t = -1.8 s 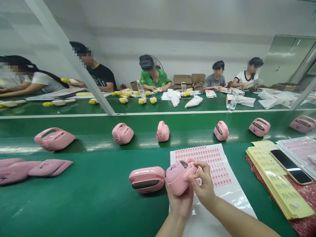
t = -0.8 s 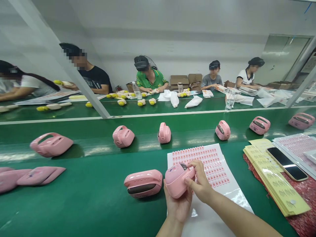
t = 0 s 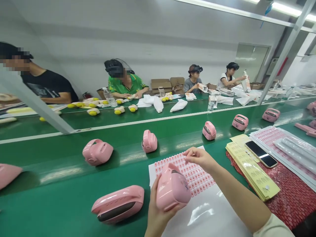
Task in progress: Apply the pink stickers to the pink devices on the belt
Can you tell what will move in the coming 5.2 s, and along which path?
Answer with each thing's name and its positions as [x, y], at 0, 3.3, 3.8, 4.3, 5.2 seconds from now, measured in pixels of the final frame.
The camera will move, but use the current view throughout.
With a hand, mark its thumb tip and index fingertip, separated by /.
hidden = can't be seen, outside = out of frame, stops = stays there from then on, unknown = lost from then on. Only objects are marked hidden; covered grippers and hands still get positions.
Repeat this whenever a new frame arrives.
pink handled device: [172, 188] [225, 127] stops
yellow label sheets: [252, 170] [252, 170] [247, 170] [228, 158] [229, 160]
right hand: [183, 159]/[186, 162] [213, 167]/[216, 157] [234, 165]/[240, 147] [218, 156]/[224, 139] [203, 189]/[199, 176]

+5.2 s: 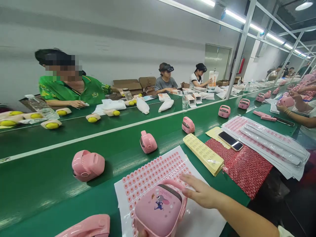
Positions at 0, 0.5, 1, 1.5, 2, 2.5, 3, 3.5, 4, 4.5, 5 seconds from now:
pink handled device: hidden [145, 207] [149, 204] [156, 199] [154, 199] [149, 204] [139, 204] [136, 201] [135, 201] [136, 202] [138, 202]
right hand: [182, 188]/[178, 177] [215, 161]/[214, 164] [215, 160]/[217, 163] [190, 172]/[195, 174] [160, 194]/[166, 194] [191, 164]/[192, 166] [215, 152]/[216, 152] [164, 157]/[162, 157] [142, 195]/[149, 197] [147, 193]/[147, 196] [148, 191]/[146, 177]

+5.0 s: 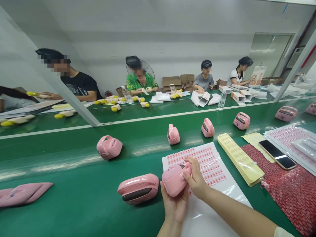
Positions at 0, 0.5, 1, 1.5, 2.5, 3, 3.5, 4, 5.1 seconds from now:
pink handled device: [176, 178] [179, 175] [194, 182] [195, 183] [197, 180] [199, 126] [221, 126] stops
pink handled device: [208, 128] [208, 128] [208, 128] [208, 128] [208, 128] [208, 128] [208, 128] [224, 127] hidden
left hand: [166, 182]/[176, 166] [170, 178]/[169, 165] [195, 194]/[181, 168] [197, 196]/[183, 171] [195, 198]/[177, 169] [196, 195]/[198, 181] [196, 190]/[197, 180] [197, 193]/[200, 183] unknown
right hand: [184, 173]/[184, 161] [192, 149]/[192, 149] [188, 175]/[193, 176] [192, 176]/[193, 179] [199, 162]/[205, 164] [201, 127]/[202, 128] [224, 118]/[226, 119] [218, 125]/[220, 125] [254, 162]/[254, 166]

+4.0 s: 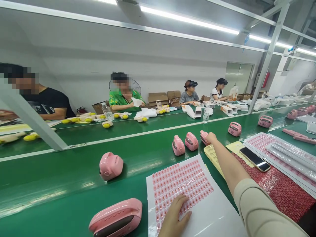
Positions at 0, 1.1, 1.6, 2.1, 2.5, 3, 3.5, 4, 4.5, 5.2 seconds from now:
pink handled device: [205, 138] hidden hidden [167, 200] [167, 199] [170, 197] [168, 197] [164, 199] [163, 198] [162, 197]
right hand: [204, 136]/[206, 136] [238, 169]/[239, 172] [237, 171]/[239, 173] [237, 168]/[238, 171] [237, 167]/[239, 170] [175, 196]/[179, 200] [176, 196]/[177, 201] [233, 168]/[234, 171] [184, 168]/[179, 163] [169, 196]/[171, 202]

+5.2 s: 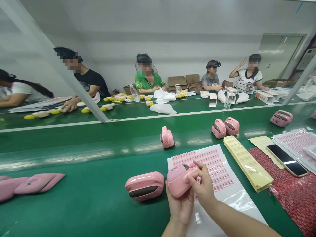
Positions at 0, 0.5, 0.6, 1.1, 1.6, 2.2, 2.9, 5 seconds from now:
pink handled device: [182, 179] [181, 179] [183, 178] [182, 177] [199, 179] [205, 184] [207, 186] [232, 128]
left hand: [170, 181]/[182, 165] [173, 180]/[185, 166] [172, 181]/[184, 166] [169, 180]/[176, 169] [203, 194]/[187, 168] [205, 201]/[190, 172] [202, 205]/[193, 177] unknown
right hand: [187, 178]/[189, 183] [186, 182]/[188, 174] [185, 182]/[193, 160] [195, 151]/[193, 148] [197, 162]/[198, 161] [198, 179]/[200, 180] [196, 183]/[195, 159] [231, 175]/[231, 167]

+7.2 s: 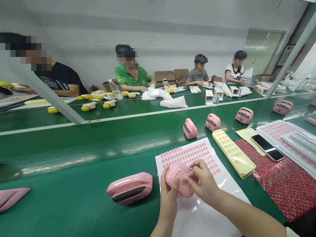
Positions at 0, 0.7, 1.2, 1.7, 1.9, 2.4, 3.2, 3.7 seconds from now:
pink handled device: [181, 178] [170, 178] [174, 177] [169, 175] [169, 175] [169, 175] [168, 173] [187, 179]
left hand: [176, 176]/[169, 166] [153, 180]/[155, 166] [157, 177]/[167, 165] [157, 179]/[165, 163] [157, 179]/[168, 163] [158, 177]/[168, 163] [153, 177]/[159, 165] [193, 192]/[176, 168]
right hand: [188, 178]/[189, 181] [238, 160]/[238, 161] [181, 149]/[179, 148] [176, 171]/[179, 176] [176, 170]/[176, 176] [176, 175]/[176, 174] [178, 149]/[178, 147] [182, 165]/[186, 166]

